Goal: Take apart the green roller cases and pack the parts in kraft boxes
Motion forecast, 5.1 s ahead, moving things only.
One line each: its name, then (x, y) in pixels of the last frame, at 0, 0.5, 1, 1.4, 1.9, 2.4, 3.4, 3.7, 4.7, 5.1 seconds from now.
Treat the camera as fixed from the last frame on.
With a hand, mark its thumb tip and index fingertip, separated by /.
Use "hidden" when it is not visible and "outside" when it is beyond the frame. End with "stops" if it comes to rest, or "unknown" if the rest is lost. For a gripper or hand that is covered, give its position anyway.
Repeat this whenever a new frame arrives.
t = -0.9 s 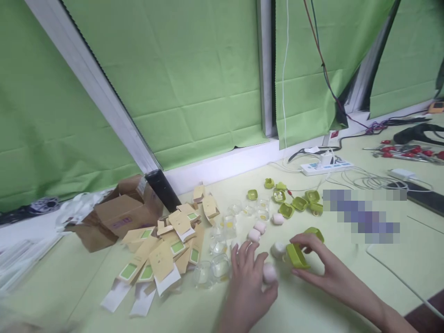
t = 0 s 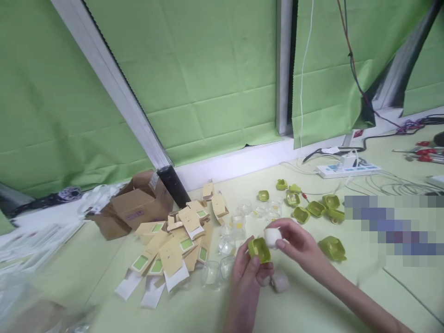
green roller case shell: (259, 250) (257, 251) (266, 261) (262, 261) (257, 260) (258, 262) (264, 266) (265, 269) (211, 313) (227, 286)
white roller: (273, 238) (269, 254) (263, 273) (266, 280) (269, 266) (272, 272) (270, 269) (266, 267) (219, 319) (222, 312)
pink roller: (280, 281) (280, 281) hidden hidden hidden hidden hidden hidden (280, 282) (261, 273)
left hand: (257, 256)/(252, 239) (260, 259)/(257, 242) (268, 271)/(264, 255) (270, 273)/(278, 270) (263, 262)/(259, 257) (264, 265)/(270, 256) (253, 258)/(268, 259) (249, 254)/(273, 259) (213, 306)/(206, 302) (225, 285)/(220, 281)
right hand: (278, 239)/(270, 228) (273, 266)/(263, 247) (274, 274)/(264, 265) (277, 288)/(280, 286) (275, 278)/(265, 254) (277, 279)/(264, 265) (276, 273)/(267, 256) (276, 269)/(265, 251) (289, 290)/(278, 270) (329, 242)/(325, 229)

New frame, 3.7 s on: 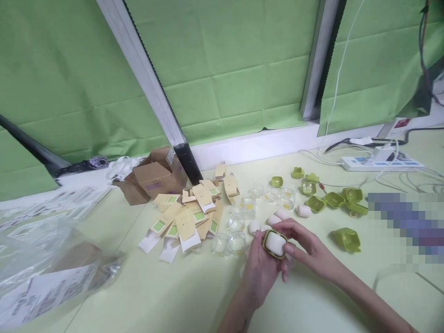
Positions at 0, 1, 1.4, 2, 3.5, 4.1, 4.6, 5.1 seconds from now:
green roller case shell: (273, 245) (219, 275) (235, 255) stops
green roller case shell: (346, 240) (346, 240) (346, 236) (293, 249) hidden hidden (266, 257) (206, 278)
white roller: (275, 243) (225, 280) (229, 274) (236, 266) stops
pink roller: hidden (285, 259) (267, 250) (295, 229) (284, 257) (284, 260) (269, 260) (213, 273)
left hand: (259, 230)/(282, 238) (221, 268)/(214, 264) (232, 254)/(227, 250) (279, 236)/(283, 228) unknown
right hand: (284, 247)/(275, 230) (294, 267)/(285, 249) (344, 231)/(341, 218) (297, 266)/(286, 228) (281, 263)/(266, 250) (281, 266)/(268, 258) (310, 219)/(301, 211) (321, 211)/(309, 197)

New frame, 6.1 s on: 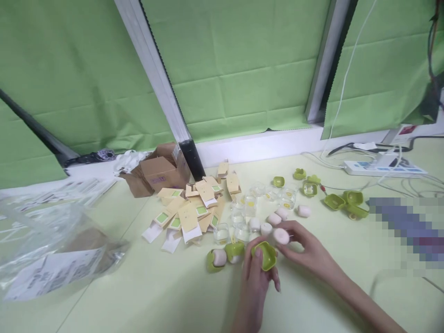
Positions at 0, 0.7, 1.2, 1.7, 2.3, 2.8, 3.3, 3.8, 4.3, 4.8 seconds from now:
green roller case shell: (264, 255) (268, 268) (270, 272) (273, 275) (273, 277) (269, 273) (270, 273) hidden hidden hidden
green roller case shell: (334, 202) (334, 202) (334, 202) (334, 202) (334, 202) (334, 202) (334, 202) (334, 202) (333, 198) (292, 233)
pink roller: (281, 236) (277, 266) (280, 279) (285, 272) (284, 277) (282, 283) (273, 274) hidden hidden hidden
white roller: (251, 261) (251, 261) (251, 261) (251, 261) (251, 261) (251, 261) (253, 263) (254, 265) (282, 246) (315, 224)
left hand: (259, 248)/(263, 238) (265, 257)/(277, 253) (272, 266)/(278, 270) (265, 264)/(278, 264) (273, 270)/(279, 270) (274, 270)/(281, 268) (280, 286)/(271, 264) unknown
right hand: (279, 245)/(277, 232) (279, 276)/(267, 253) (280, 286)/(262, 270) (283, 284)/(275, 264) (284, 288)/(273, 269) (285, 294)/(266, 279) (297, 271)/(290, 234) (255, 283)/(251, 257) (332, 196)/(333, 190) (295, 221)/(291, 221)

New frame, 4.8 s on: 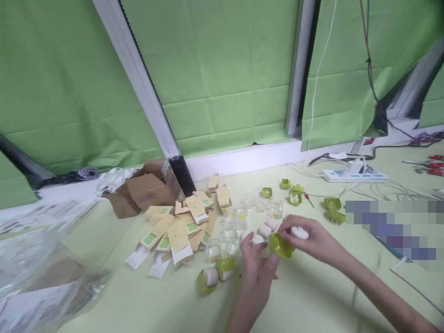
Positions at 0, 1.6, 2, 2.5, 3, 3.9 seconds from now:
green roller case shell: (281, 245) hidden (262, 268) (264, 278) (267, 268) (255, 265)
white roller: (299, 233) (270, 268) (261, 262) (271, 272) (277, 262) (267, 272)
left hand: (266, 253)/(254, 238) (253, 258)/(268, 263) (247, 255)/(262, 256) (255, 256)/(269, 261) (250, 245)/(265, 259) (255, 261)/(262, 253)
right hand: (283, 232)/(279, 232) (268, 279)/(247, 267) (276, 262)/(267, 223) (266, 292)/(252, 262) (281, 268)/(271, 243) (264, 284)/(255, 260)

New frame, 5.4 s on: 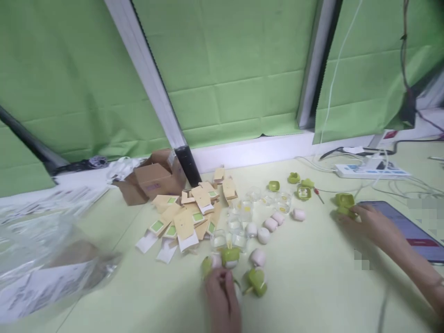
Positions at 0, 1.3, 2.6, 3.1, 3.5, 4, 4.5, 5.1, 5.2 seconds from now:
green roller case shell: (346, 213) (243, 235) hidden (273, 248) (297, 240) (297, 245) (297, 245) (297, 245) hidden
green roller case shell: (344, 200) (344, 200) (344, 200) (344, 200) (344, 200) (335, 196) (278, 235) (271, 242) (267, 247)
pink roller: (258, 258) (259, 257) (267, 254) (274, 241) (297, 234) (298, 239) (298, 239) hidden hidden
pink roller: (298, 215) (298, 215) (298, 215) (298, 215) (298, 215) (298, 215) (294, 212) (280, 238) (274, 246)
left hand: (227, 274)/(226, 276) (242, 239)/(239, 226) (257, 253)/(262, 252) (253, 250)/(257, 235) unknown
right hand: (337, 211)/(344, 216) (262, 265)/(252, 252) (265, 267)/(249, 247) (272, 258)/(265, 234) (303, 231)/(299, 216) (327, 196)/(331, 191) (290, 208)/(287, 204) (280, 249)/(268, 230) (274, 257)/(263, 235)

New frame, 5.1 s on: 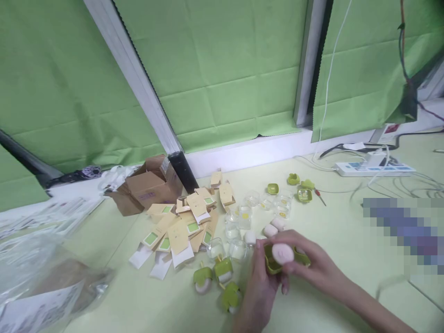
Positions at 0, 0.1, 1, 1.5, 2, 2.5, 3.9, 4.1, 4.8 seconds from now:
green roller case shell: (273, 259) (269, 264) hidden hidden hidden hidden (282, 274) (279, 271) (273, 256)
pink roller: (282, 253) (276, 262) (280, 261) (285, 269) (285, 266) (284, 271) (288, 261) (281, 260) (325, 213)
left hand: (258, 242)/(278, 247) (259, 241)/(277, 247) (270, 252)/(280, 255) (276, 264)/(285, 260) (275, 261)/(283, 261) (278, 275)/(280, 267) (266, 247)/(289, 260) (263, 246)/(282, 254) (256, 243)/(273, 243)
right hand: (283, 265)/(269, 244) (276, 274)/(263, 249) (277, 269)/(267, 251) (280, 279)/(268, 260) (281, 275)/(270, 255) (282, 281)/(263, 270) (290, 267)/(280, 253) (278, 286)/(270, 249) (322, 220)/(316, 202)

